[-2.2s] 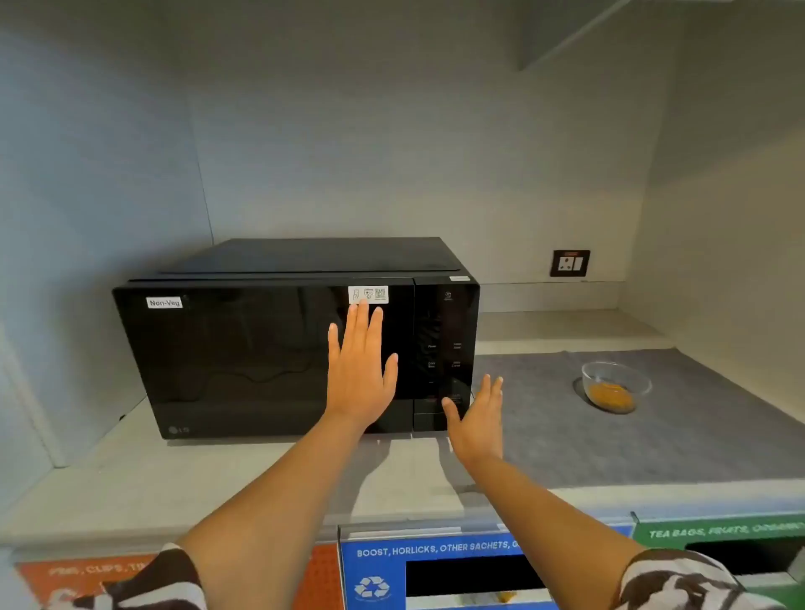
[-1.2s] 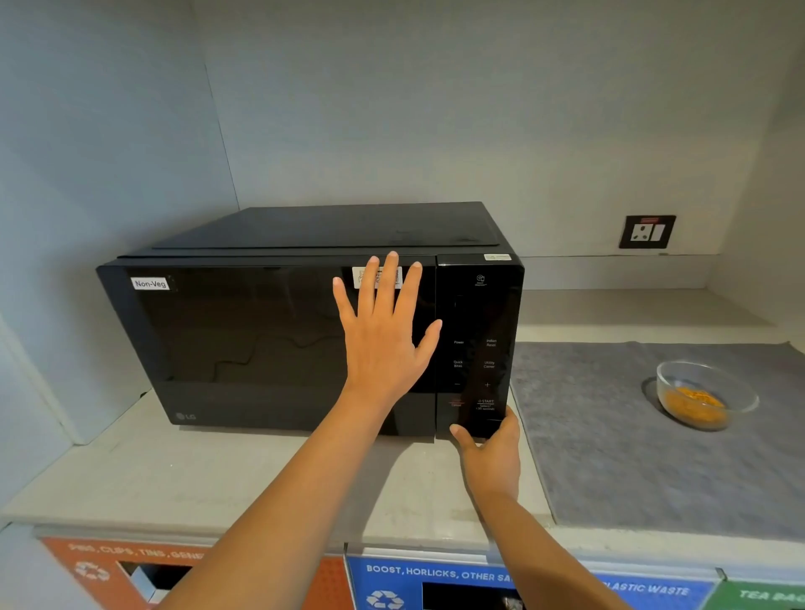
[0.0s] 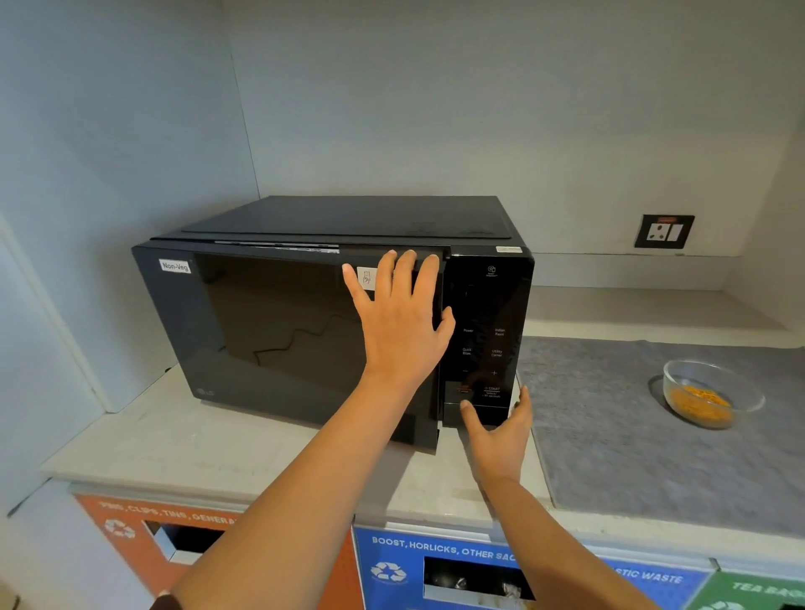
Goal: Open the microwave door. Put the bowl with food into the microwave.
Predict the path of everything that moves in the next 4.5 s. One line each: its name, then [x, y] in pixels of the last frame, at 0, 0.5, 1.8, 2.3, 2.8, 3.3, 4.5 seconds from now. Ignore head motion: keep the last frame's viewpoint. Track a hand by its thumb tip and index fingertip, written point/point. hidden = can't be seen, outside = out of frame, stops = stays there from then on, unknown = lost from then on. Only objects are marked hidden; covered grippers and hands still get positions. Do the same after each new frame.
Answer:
black microwave door: [292, 340] [287, 350] [50, 491] [32, 457] [27, 444] outside hidden
left hand: [443, 309]/[427, 265] [431, 326]/[417, 279] outside outside outside outside [666, 462]/[634, 417]
right hand: [461, 399]/[518, 383] [491, 400]/[542, 393] outside/[325, 585] outside/[280, 552] outside/[238, 530] outside/[236, 533] [782, 474]/[790, 448]

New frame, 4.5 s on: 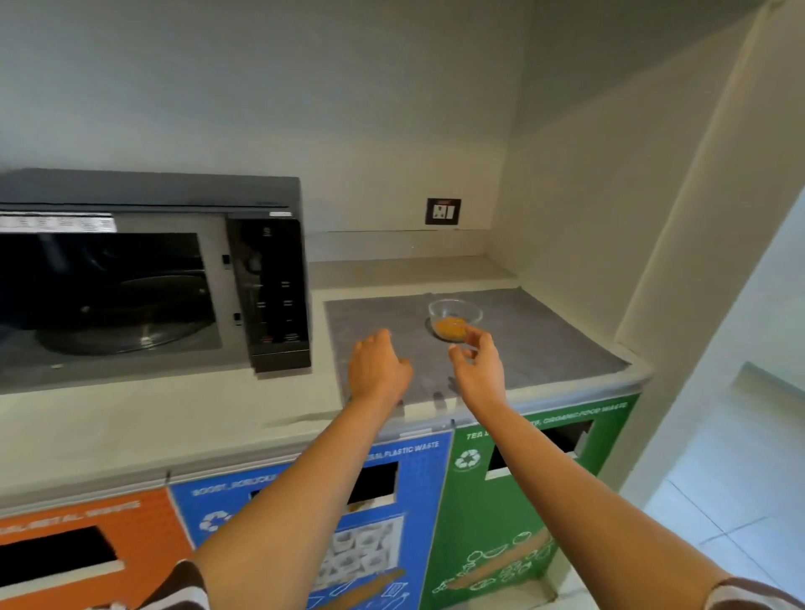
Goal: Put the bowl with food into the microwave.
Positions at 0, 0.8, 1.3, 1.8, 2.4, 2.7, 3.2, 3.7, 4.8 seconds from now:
glass bowl with orange food: [454, 321] [454, 321] [450, 318] [455, 317] [440, 370] [376, 398] [179, 436] [86, 424] [115, 289]
left hand: [400, 356]/[384, 332] [415, 325]/[406, 314] [418, 327]/[410, 317] [411, 326]/[409, 318] [389, 373]/[386, 362] [321, 397]/[320, 383] [89, 426]/[129, 424] outside/[39, 402] [18, 263]/[91, 271]
right hand: [453, 345]/[462, 331] [474, 310]/[476, 314] [469, 322]/[472, 323] [481, 319]/[477, 322] [473, 367]/[466, 378] [411, 388]/[406, 401] [216, 432]/[220, 435] [127, 412]/[133, 422] [102, 311]/[138, 278]

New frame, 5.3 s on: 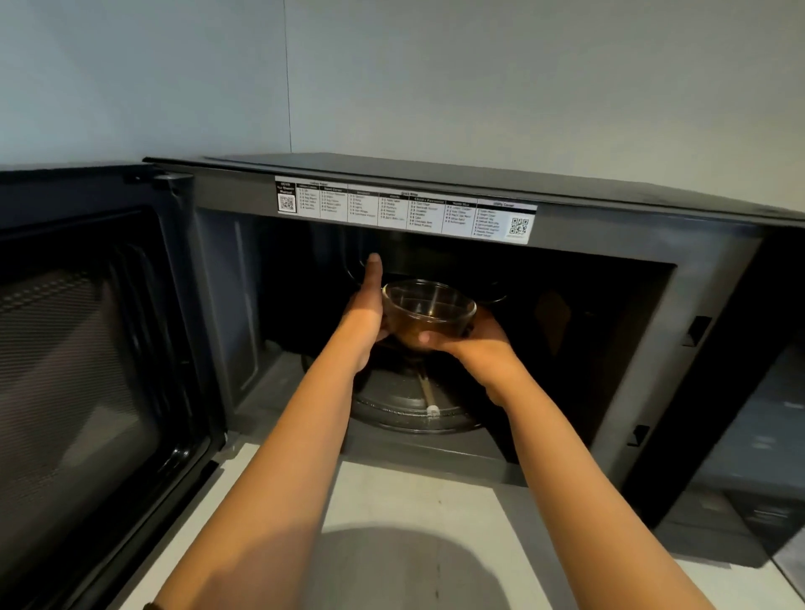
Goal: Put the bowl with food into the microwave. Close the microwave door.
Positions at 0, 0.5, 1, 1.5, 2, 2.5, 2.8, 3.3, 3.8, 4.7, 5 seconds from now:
left hand: [374, 256]/[396, 285] [381, 256]/[387, 283] [378, 260]/[386, 285] [395, 248]/[378, 273] [449, 280]/[402, 293] unknown
right hand: [415, 337]/[435, 307] [414, 347]/[425, 315] [411, 351]/[424, 325] [424, 332]/[463, 291] [464, 365]/[543, 298] unknown

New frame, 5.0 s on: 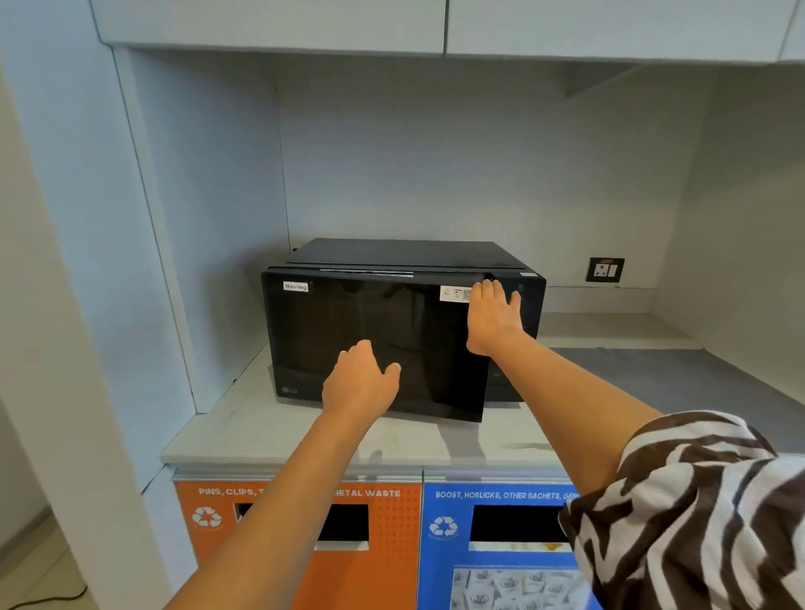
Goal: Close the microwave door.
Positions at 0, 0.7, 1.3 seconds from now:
left hand: [394, 360]/[367, 341] [401, 358]/[371, 338] [410, 353]/[383, 336]

